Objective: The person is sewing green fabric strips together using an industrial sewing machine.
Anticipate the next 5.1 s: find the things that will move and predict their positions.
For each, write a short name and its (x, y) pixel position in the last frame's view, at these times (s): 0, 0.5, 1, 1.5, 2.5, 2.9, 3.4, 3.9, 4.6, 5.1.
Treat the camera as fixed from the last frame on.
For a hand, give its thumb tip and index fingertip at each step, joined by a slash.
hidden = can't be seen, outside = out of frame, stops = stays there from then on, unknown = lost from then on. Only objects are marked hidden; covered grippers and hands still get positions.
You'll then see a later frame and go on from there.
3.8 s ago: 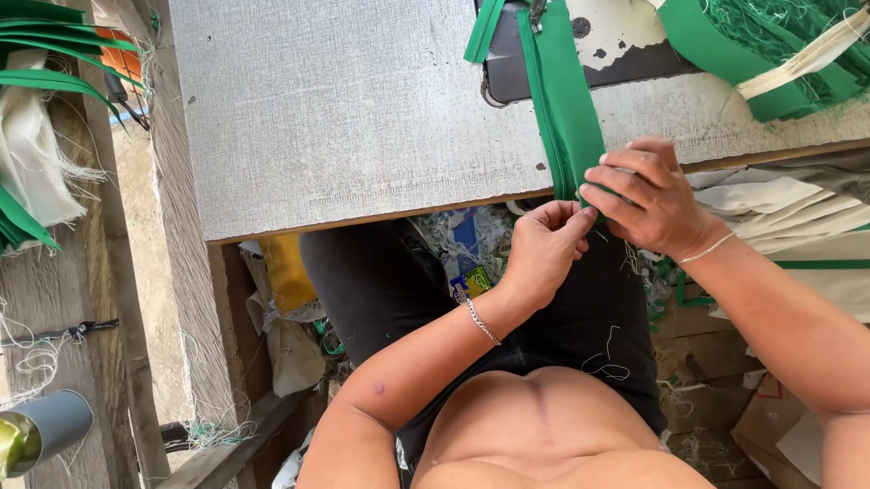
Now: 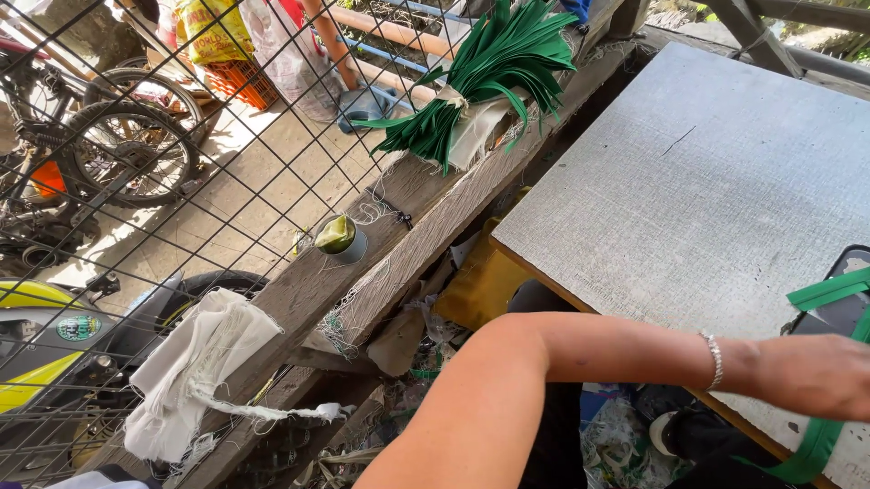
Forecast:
green fabric strip with zipper: (832, 414) (839, 409) (837, 418) (862, 420) (839, 434) (843, 431) (869, 424) (856, 422) outside outside
left hand: outside/(862, 404) (780, 479)/(748, 469) outside/(777, 466) outside outside/(790, 487) outside/(749, 468) (848, 374)/outside (833, 403)/(864, 388) (852, 391)/outside (850, 382)/outside

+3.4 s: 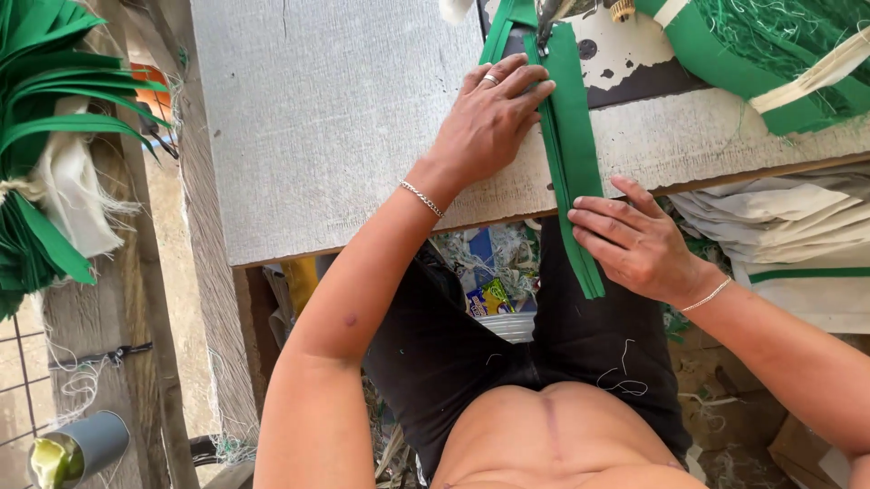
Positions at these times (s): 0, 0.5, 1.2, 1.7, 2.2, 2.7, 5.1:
green fabric strip with zipper: (571, 143) (564, 149) (564, 118) (553, 79) (551, 87) (547, 68) (543, 39)
left hand: (538, 113)/(552, 84) (546, 147)/(554, 112) (546, 128)/(550, 93) (541, 120)/(549, 87) (538, 148)/(552, 117) (536, 104)/(545, 72) (544, 59)/(556, 57)
right hand: (581, 238)/(571, 233) (582, 237)/(570, 232) (567, 187)/(558, 183) (558, 125)/(547, 122) (573, 161)/(553, 142) (572, 113)/(548, 93) unknown

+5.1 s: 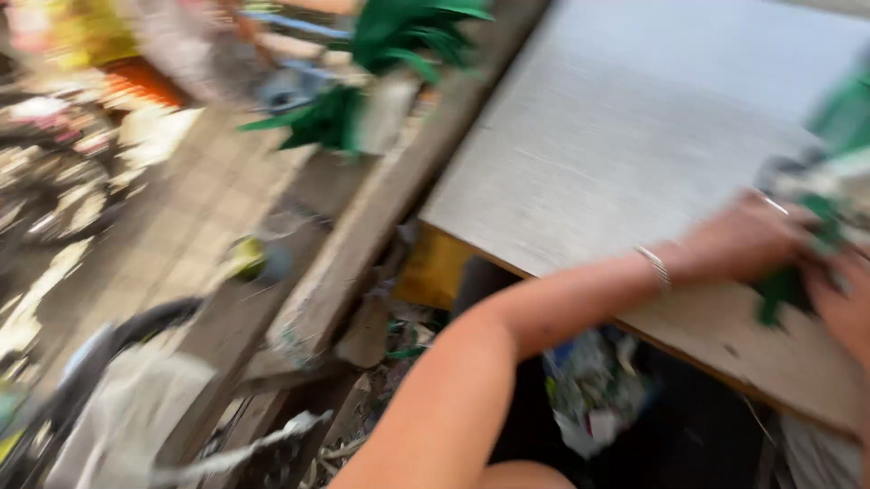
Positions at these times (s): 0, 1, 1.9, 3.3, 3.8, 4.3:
green fabric strip with zipper: (809, 238) (816, 258) (810, 258) (806, 251) (809, 252) (832, 215)
left hand: (798, 253)/(811, 258) (812, 270)/(798, 270) (774, 275)/(803, 281) (780, 269)/(810, 266) (779, 271)/(806, 267) (784, 269)/(817, 263)

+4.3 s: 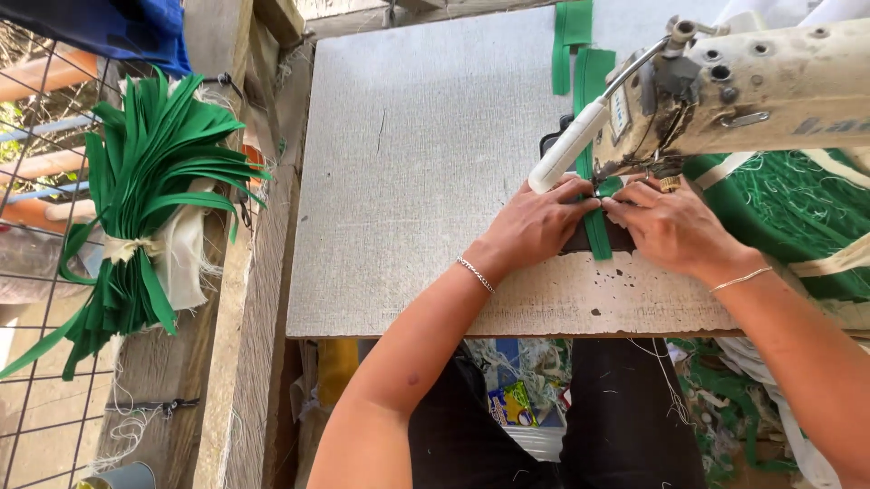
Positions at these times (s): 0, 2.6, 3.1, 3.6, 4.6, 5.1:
green fabric strip with zipper: (591, 160) (598, 190) (596, 193) (587, 190) (613, 188) (607, 190)
left hand: (583, 219)/(602, 201) (601, 233)/(599, 210) (597, 234)/(597, 211) (598, 247)/(586, 228) (594, 223)/(597, 210) (580, 223)/(591, 210)

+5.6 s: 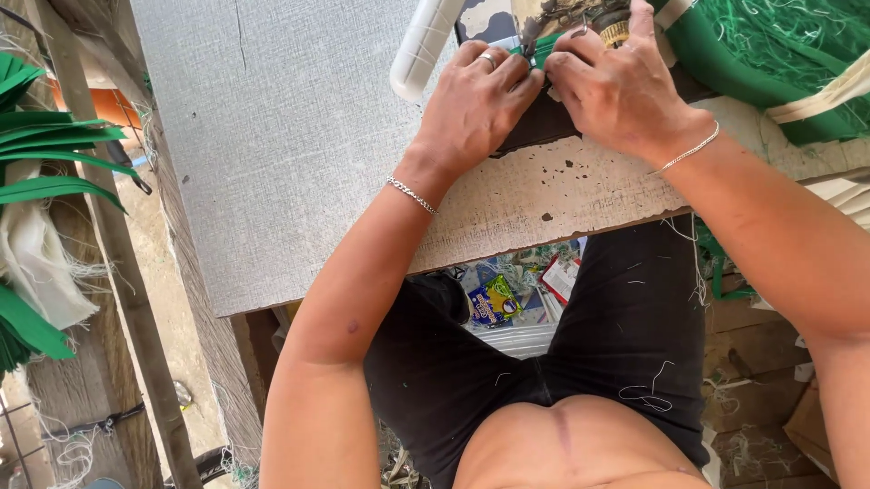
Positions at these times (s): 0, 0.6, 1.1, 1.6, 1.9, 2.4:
green fabric strip with zipper: (544, 50) (532, 55) (535, 54) (526, 52) (503, 35) (513, 29)
left hand: (525, 78)/(533, 76) (522, 100)/(506, 104) (520, 112)/(525, 90) (520, 108)/(518, 89) (507, 98)/(508, 75) (496, 86)/(500, 53)
right hand: (549, 67)/(555, 65) (538, 80)/(547, 89) (556, 93)/(539, 83) (559, 93)/(538, 73) (559, 91)/(536, 58) (565, 80)/(556, 33)

